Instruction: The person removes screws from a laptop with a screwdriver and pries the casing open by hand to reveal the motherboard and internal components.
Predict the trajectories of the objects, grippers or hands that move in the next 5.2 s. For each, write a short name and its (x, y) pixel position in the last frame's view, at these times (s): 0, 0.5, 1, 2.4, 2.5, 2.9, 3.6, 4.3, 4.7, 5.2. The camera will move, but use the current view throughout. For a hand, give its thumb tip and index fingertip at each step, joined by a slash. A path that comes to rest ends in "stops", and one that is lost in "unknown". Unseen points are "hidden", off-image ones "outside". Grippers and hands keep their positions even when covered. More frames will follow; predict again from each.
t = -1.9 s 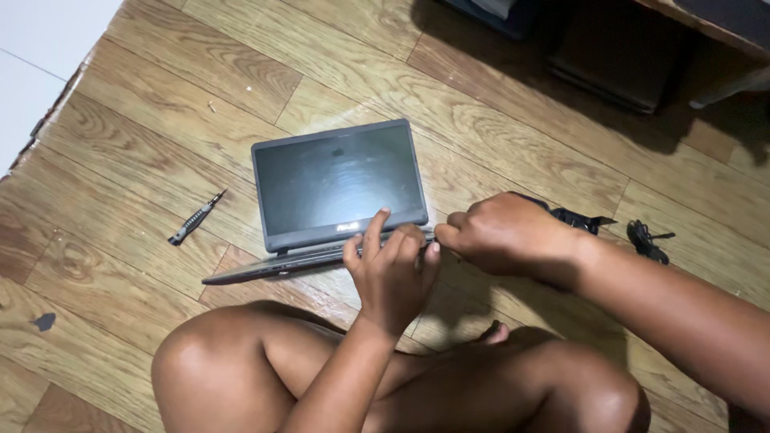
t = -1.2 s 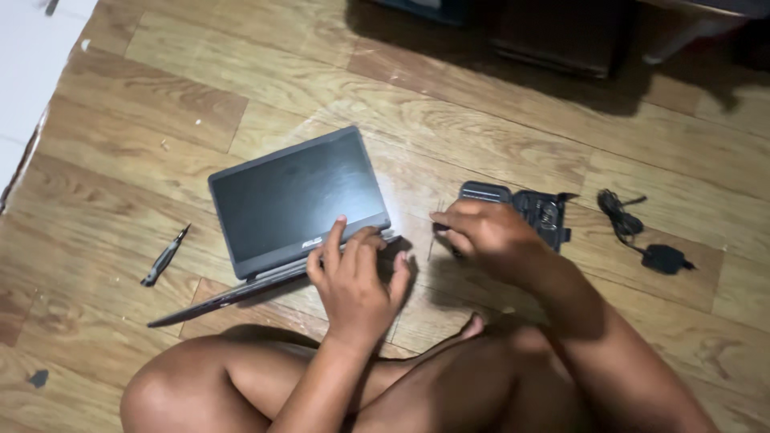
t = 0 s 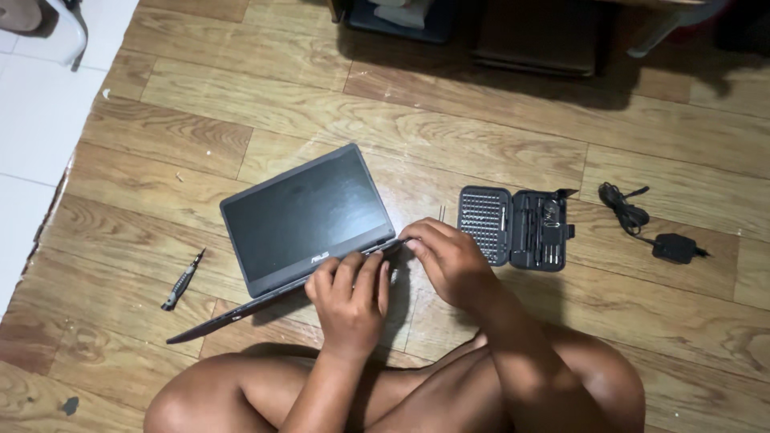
gray ASUS laptop: (309, 247) (298, 250) (294, 254) (301, 250) (302, 250) (310, 249) (326, 245) (328, 245) (336, 244) (341, 240)
right hand: (411, 246)/(406, 237) (404, 254)/(402, 244) (404, 251)/(401, 242) (397, 238)/(393, 245) (399, 237)/(394, 244) (404, 249)/(394, 243) (407, 257)/(402, 247) stops

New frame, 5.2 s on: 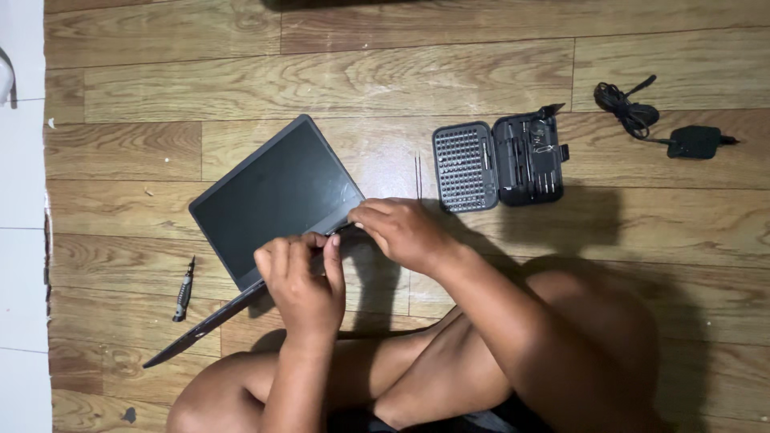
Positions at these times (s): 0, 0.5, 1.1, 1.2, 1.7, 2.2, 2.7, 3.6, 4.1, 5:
gray ASUS laptop: (278, 232) (281, 236) (230, 304) (226, 314) (172, 344) (158, 336) (179, 324) (166, 335) (155, 353) outside
small black pry pick: (349, 226) (355, 222) (322, 274) (283, 312) (191, 350) (201, 335) (202, 341) (215, 332) (151, 328) (190, 349)
left hand: (333, 238)/(323, 244) (334, 235)/(324, 242) (186, 364)/(160, 369) (195, 353)/(186, 355) (214, 345)/(209, 341) (208, 350)/(205, 351) (233, 325)/(233, 323) (210, 354)/(200, 355) (207, 366)/(203, 364) outside
right hand: (363, 227)/(352, 217) (367, 225)/(357, 215) (329, 279)/(323, 268) (286, 316)/(281, 307) (195, 351)/(187, 345) (209, 334)/(194, 334) (212, 336)/(190, 335) (225, 328)/(207, 330) (150, 329)/(152, 327) outside

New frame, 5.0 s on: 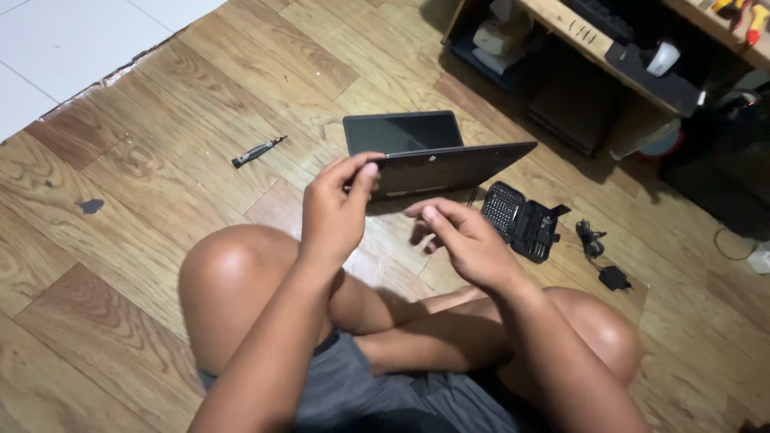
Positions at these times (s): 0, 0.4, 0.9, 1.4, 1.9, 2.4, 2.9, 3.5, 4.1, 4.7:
gray ASUS laptop: (421, 158) (409, 154) (399, 118) (398, 112) (405, 116) (420, 160) (418, 155) (364, 153) (349, 150) (371, 136)
small black pry pick: (383, 163) (360, 179) (370, 179) (382, 179) (394, 178) (550, 138) (538, 139) (482, 195) (436, 210) (453, 201)
left hand: (374, 171)/(379, 163) (367, 180)/(362, 175) (384, 159)/(384, 149) (381, 158)/(381, 145) (396, 184)/(392, 176) (350, 210)/(355, 217) (359, 192)/(365, 187) (339, 154)/(304, 141) (383, 134)/(324, 109) (410, 120)/(372, 92)
right hand: (428, 214)/(409, 217) (410, 182)/(411, 163) (408, 159)/(403, 144) (405, 157)/(400, 140) (407, 185)/(401, 170) (555, 138)/(552, 136) (543, 139)/(540, 138) (485, 194)/(479, 198) (436, 213)/(433, 213) (457, 200)/(454, 200)

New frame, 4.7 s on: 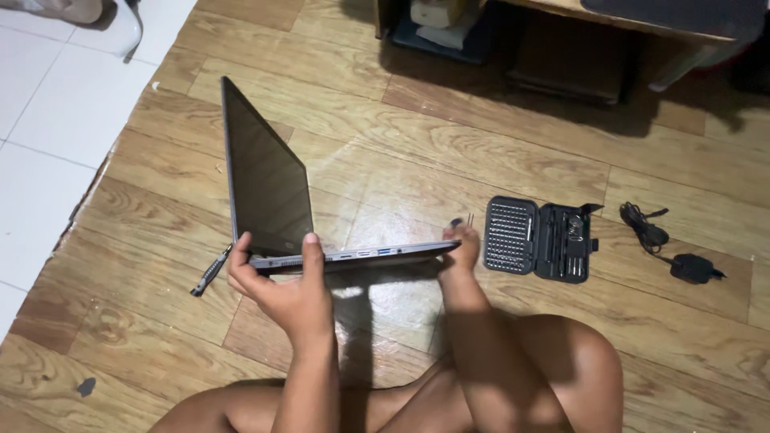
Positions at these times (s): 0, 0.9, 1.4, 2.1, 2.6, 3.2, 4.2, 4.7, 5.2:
gray ASUS laptop: (304, 235) (295, 235) (292, 242) (287, 242) (292, 239) (347, 224) (359, 220) (322, 235) (280, 248)
small black pry pick: (456, 224) (452, 235) (453, 237) (441, 236) (460, 229) (462, 246) (467, 246) (461, 243) (433, 239)
left hand: (311, 240)/(245, 236) (423, 268)/(412, 247) (419, 260)/(413, 242) (415, 255)/(414, 238) (421, 262)/(426, 238) (440, 261)/(432, 247) (445, 261)/(439, 245) (440, 259)/(425, 249) (428, 255)/(416, 237)
right hand: (461, 221)/(457, 221) (462, 236)/(456, 228) (457, 239)/(462, 231) (456, 246)/(445, 230) (468, 230)/(463, 223) (467, 251)/(463, 237) (468, 248)/(468, 244) (461, 249)/(456, 239) (453, 251)/(456, 239)

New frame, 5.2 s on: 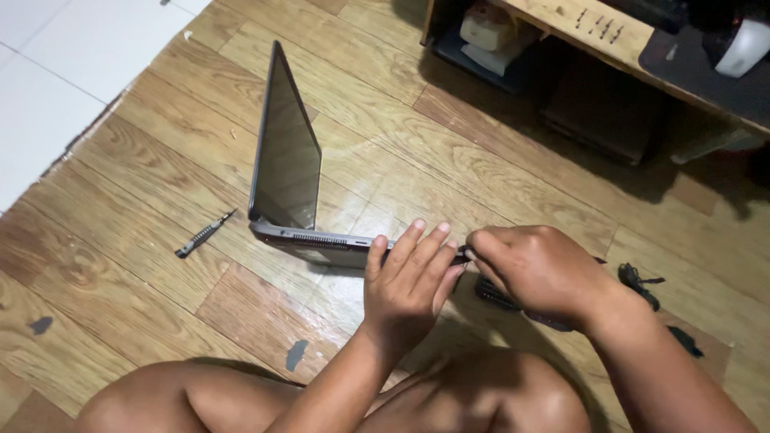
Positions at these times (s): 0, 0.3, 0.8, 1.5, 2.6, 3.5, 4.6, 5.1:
small black pry pick: (464, 250) (467, 249) (472, 247) (472, 248) (469, 246) (476, 247) (458, 249) (439, 250)
left hand: (455, 265)/(449, 245) (455, 264)/(445, 243) (465, 261)/(441, 246) (464, 263)/(450, 253) (462, 266)/(439, 250) (468, 265)/(451, 250) (354, 252)/(265, 233) (341, 235)/(276, 208)
right hand: (481, 267)/(488, 256) (480, 263)/(493, 253) (483, 268)/(494, 255) (488, 267)/(500, 256) (487, 265)/(498, 251) (496, 264)/(504, 250) (473, 260)/(485, 247) (449, 262)/(461, 249)

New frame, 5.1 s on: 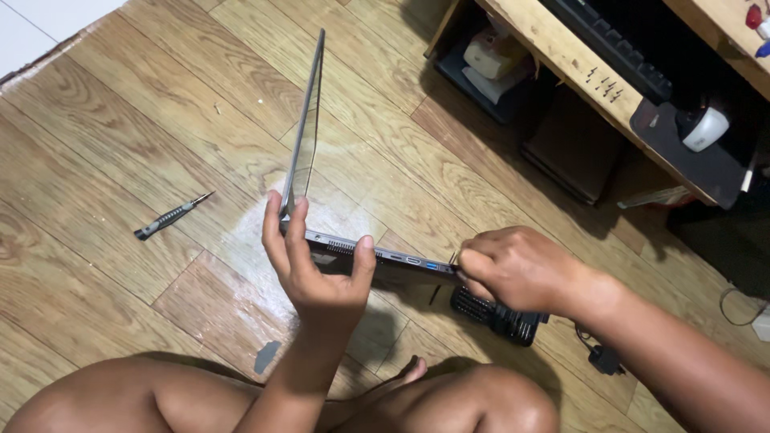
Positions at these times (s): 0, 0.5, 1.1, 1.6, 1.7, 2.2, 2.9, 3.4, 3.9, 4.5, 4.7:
gray ASUS laptop: (332, 233) (332, 233) (328, 234) (325, 233) (326, 233) (318, 230) (313, 232) (361, 238) (381, 230) (394, 243) (390, 238)
small black pry pick: (456, 267) (442, 259) (400, 252) (367, 246) (366, 246) (341, 239) (351, 237) hidden hidden (537, 258) hidden
left hand: (365, 239)/(303, 200) (366, 242)/(304, 203) (348, 244)/(316, 206) (338, 250)/(308, 210) (335, 250)/(297, 211) (339, 253)/(298, 214) (338, 254)/(302, 232) (394, 262)/(378, 257) (396, 237)/(387, 232) (493, 307)/(484, 278) (505, 300)/(496, 273)
right hand: (463, 280)/(480, 269) (447, 268)/(467, 261) (414, 264)/(429, 254) (379, 255)/(395, 246) (376, 254)/(391, 245) (352, 252)/(369, 239) (357, 244)/(375, 234) (490, 290)/(492, 283) (442, 306)/(451, 298) (540, 261)/(527, 259) (467, 253)/(455, 254)

